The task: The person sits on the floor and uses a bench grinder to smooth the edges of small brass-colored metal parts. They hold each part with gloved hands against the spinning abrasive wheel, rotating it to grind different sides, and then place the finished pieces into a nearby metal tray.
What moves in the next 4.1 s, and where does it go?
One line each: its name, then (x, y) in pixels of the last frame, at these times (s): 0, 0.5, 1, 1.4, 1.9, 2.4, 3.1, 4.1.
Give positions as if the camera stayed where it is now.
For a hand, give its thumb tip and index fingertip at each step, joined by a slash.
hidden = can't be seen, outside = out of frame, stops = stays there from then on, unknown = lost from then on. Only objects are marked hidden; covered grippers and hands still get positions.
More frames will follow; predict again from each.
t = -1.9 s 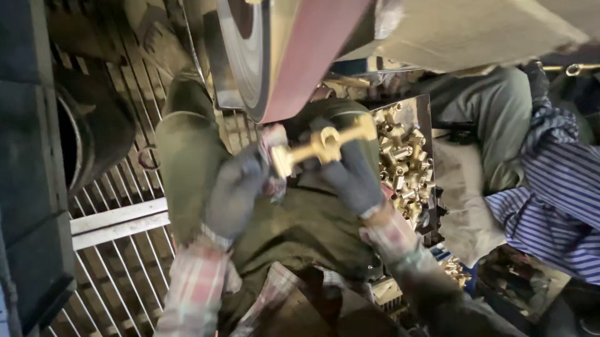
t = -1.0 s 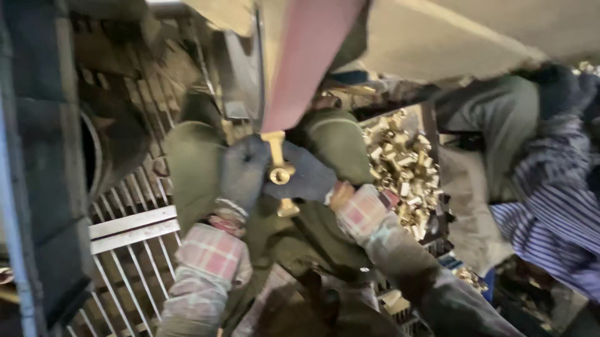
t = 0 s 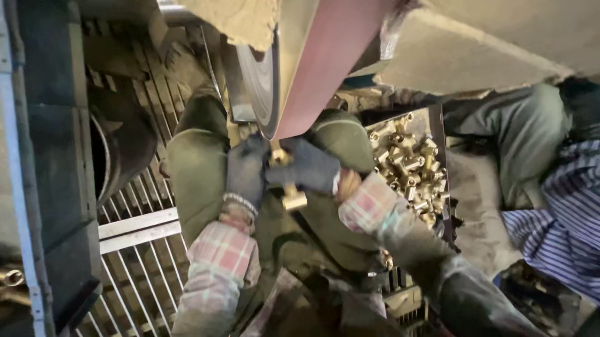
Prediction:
brass cross-shaped tap fitting: (279, 157) (281, 166) (283, 164) (275, 151) (310, 213) (310, 215) (292, 172) (286, 170)
small plaid cloth rag: hidden hidden hidden hidden (270, 158) (244, 152) (284, 135) hidden
left hand: (263, 141)/(269, 144) (265, 142)/(270, 146) (265, 136)/(265, 145) (256, 136)/(266, 144) (262, 172)/(264, 150) (237, 160)/(232, 133) (280, 148)/(287, 133) (267, 141)/(276, 146)
right hand: (269, 179)/(264, 143) (270, 186)/(263, 155) (271, 182)/(266, 150) (266, 172)/(260, 151) (306, 237)/(290, 193) (301, 222)/(290, 184) (276, 197)/(274, 161) (275, 190)/(268, 150)

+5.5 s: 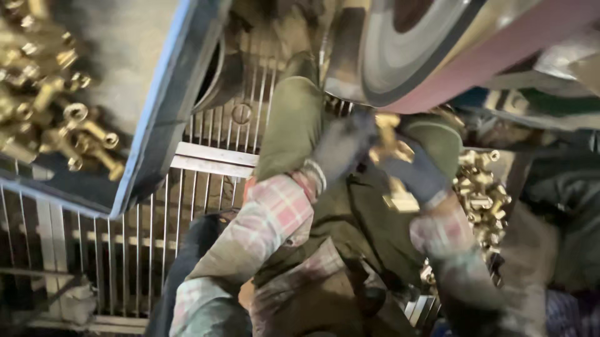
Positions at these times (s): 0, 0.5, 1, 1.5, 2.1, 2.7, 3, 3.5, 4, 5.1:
brass cross-shaped tap fitting: (392, 154) (392, 205) (419, 171) (421, 95) (417, 120) (401, 159) (412, 162) (429, 105) (420, 135) hidden
small plaid cloth rag: hidden hidden (345, 169) (359, 138) (358, 141) (343, 158) (350, 170) (362, 144) (362, 145) (371, 160)
left hand: (370, 127)/(376, 135) (399, 230)/(386, 169) (340, 180)/(344, 161) (354, 112)/(362, 126) (356, 100)/(366, 126) (326, 157)/(344, 137) (339, 162)/(347, 167) (364, 120)/(369, 131) (365, 117)/(369, 127) (357, 156)/(367, 157)
right hand: (386, 164)/(379, 145) (393, 209)/(390, 190) (421, 189)/(408, 152) (417, 86)/(394, 103) (405, 137)/(401, 121) (418, 168)/(397, 146) (407, 172)/(400, 152) (423, 92)/(408, 96) (408, 130)/(403, 136) (446, 185)/(463, 169)

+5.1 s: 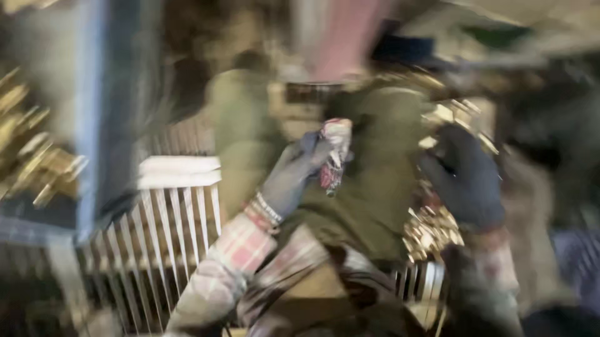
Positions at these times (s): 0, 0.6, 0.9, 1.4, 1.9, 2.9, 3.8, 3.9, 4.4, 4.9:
brass cross-shaped tap fitting: hidden hidden hidden (255, 255) (331, 176) (322, 161) (326, 138) (324, 154) (330, 142) (325, 160)
small plaid cloth rag: (334, 153) (293, 187) (265, 210) (199, 267) (245, 164) hidden hidden hidden hidden hidden
left hand: (318, 152)/(329, 150) (111, 197)/(103, 182) (60, 179)/(51, 170) (240, 278)/(225, 238) (255, 176)/(234, 154) (313, 132)/(313, 141) (309, 119)/(314, 125) (314, 121)/(317, 130) (311, 126)/(313, 133) (313, 126)/(316, 135)
right hand: (418, 159)/(434, 138) (342, 165)/(344, 149) (342, 175)/(348, 158) (255, 237)/(250, 201) (329, 198)/(317, 171) (305, 181)/(302, 145) (308, 154)/(307, 129) (305, 170)/(307, 138) (312, 153)/(307, 139) (311, 175)/(303, 135)

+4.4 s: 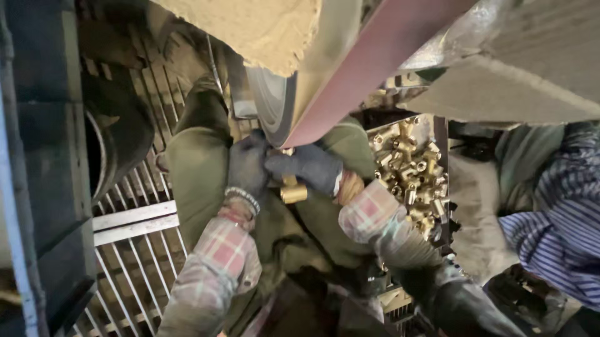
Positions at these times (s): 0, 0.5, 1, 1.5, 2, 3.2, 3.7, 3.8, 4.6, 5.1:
brass cross-shaped tap fitting: (288, 154) (285, 172) (286, 173) (291, 160) (309, 204) (297, 176) (290, 160) (292, 170) (333, 199) (315, 208)
small plaid cloth rag: hidden hidden hidden hidden (297, 168) hidden hidden hidden (286, 156) (286, 222)
left hand: (267, 141)/(271, 147) (269, 140)/(273, 149) (266, 142)/(273, 147) (265, 144)/(272, 154) (302, 181)/(301, 163) (277, 141)/(280, 137) (275, 135)/(277, 146) (275, 141)/(279, 145) (292, 172)/(294, 160) (330, 245)/(297, 181)
right hand: (272, 167)/(266, 154) (273, 188)/(261, 150) (274, 197)/(262, 158) (282, 170)/(275, 142) (291, 233)/(295, 191) (284, 195)/(275, 147) (280, 179)/(273, 147) (280, 191)/(276, 146) (341, 209)/(314, 168) (297, 237)/(286, 187)

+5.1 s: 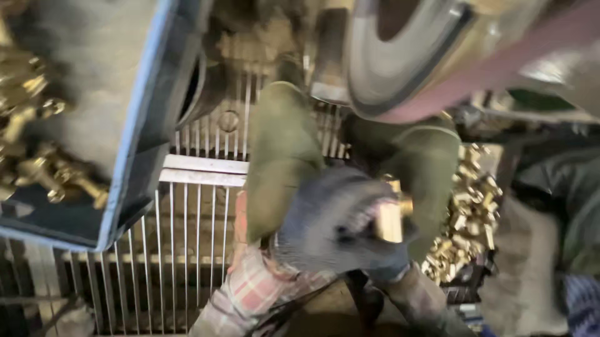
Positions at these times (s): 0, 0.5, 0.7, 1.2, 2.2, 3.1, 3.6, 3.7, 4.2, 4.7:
brass cross-shaped tap fitting: (392, 213) (401, 129) (406, 110) (402, 124) (410, 107) (422, 164) (372, 169) (361, 162) (360, 165) (360, 148)
small plaid cloth rag: (364, 219) (340, 167) (353, 154) (350, 158) (355, 138) (388, 181) hidden hidden hidden hidden
left hand: (404, 256)/(390, 181) (343, 138)/(349, 150) (344, 120)/(357, 135) (347, 135)/(354, 149) (356, 112)/(367, 125) (366, 192)/(380, 170) (368, 140)/(375, 138) (358, 131)/(362, 142) (355, 134)/(361, 135) (341, 133)/(350, 133)
right hand: (361, 237)/(357, 185) (387, 135)/(380, 136) (397, 101)/(385, 118) (377, 147)/(392, 121) (407, 108)/(391, 121) (431, 169)/(419, 144) (351, 182)/(363, 144) (346, 178)/(351, 146) (344, 179)/(355, 140) (352, 161)/(343, 141)

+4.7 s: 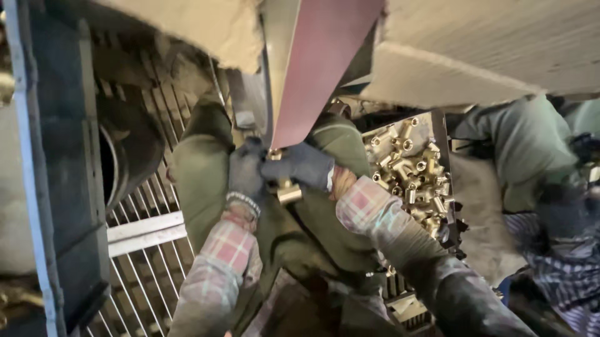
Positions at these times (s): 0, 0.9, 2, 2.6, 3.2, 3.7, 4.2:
brass cross-shaped tap fitting: (277, 157) (281, 161) (284, 203) (278, 159) (278, 171) (282, 180) (283, 177)
left hand: (258, 149)/(266, 146) (264, 136)/(270, 146) (280, 183)/(273, 169) (260, 145)/(268, 146) (259, 145)/(266, 146) (264, 153)/(271, 153) (258, 150)/(264, 159)
right hand: (265, 174)/(257, 157) (268, 182)/(263, 157) (278, 236)/(280, 198) (263, 179)/(260, 165) (268, 189)/(260, 160) (271, 198)/(264, 165) (274, 199)/(265, 175)

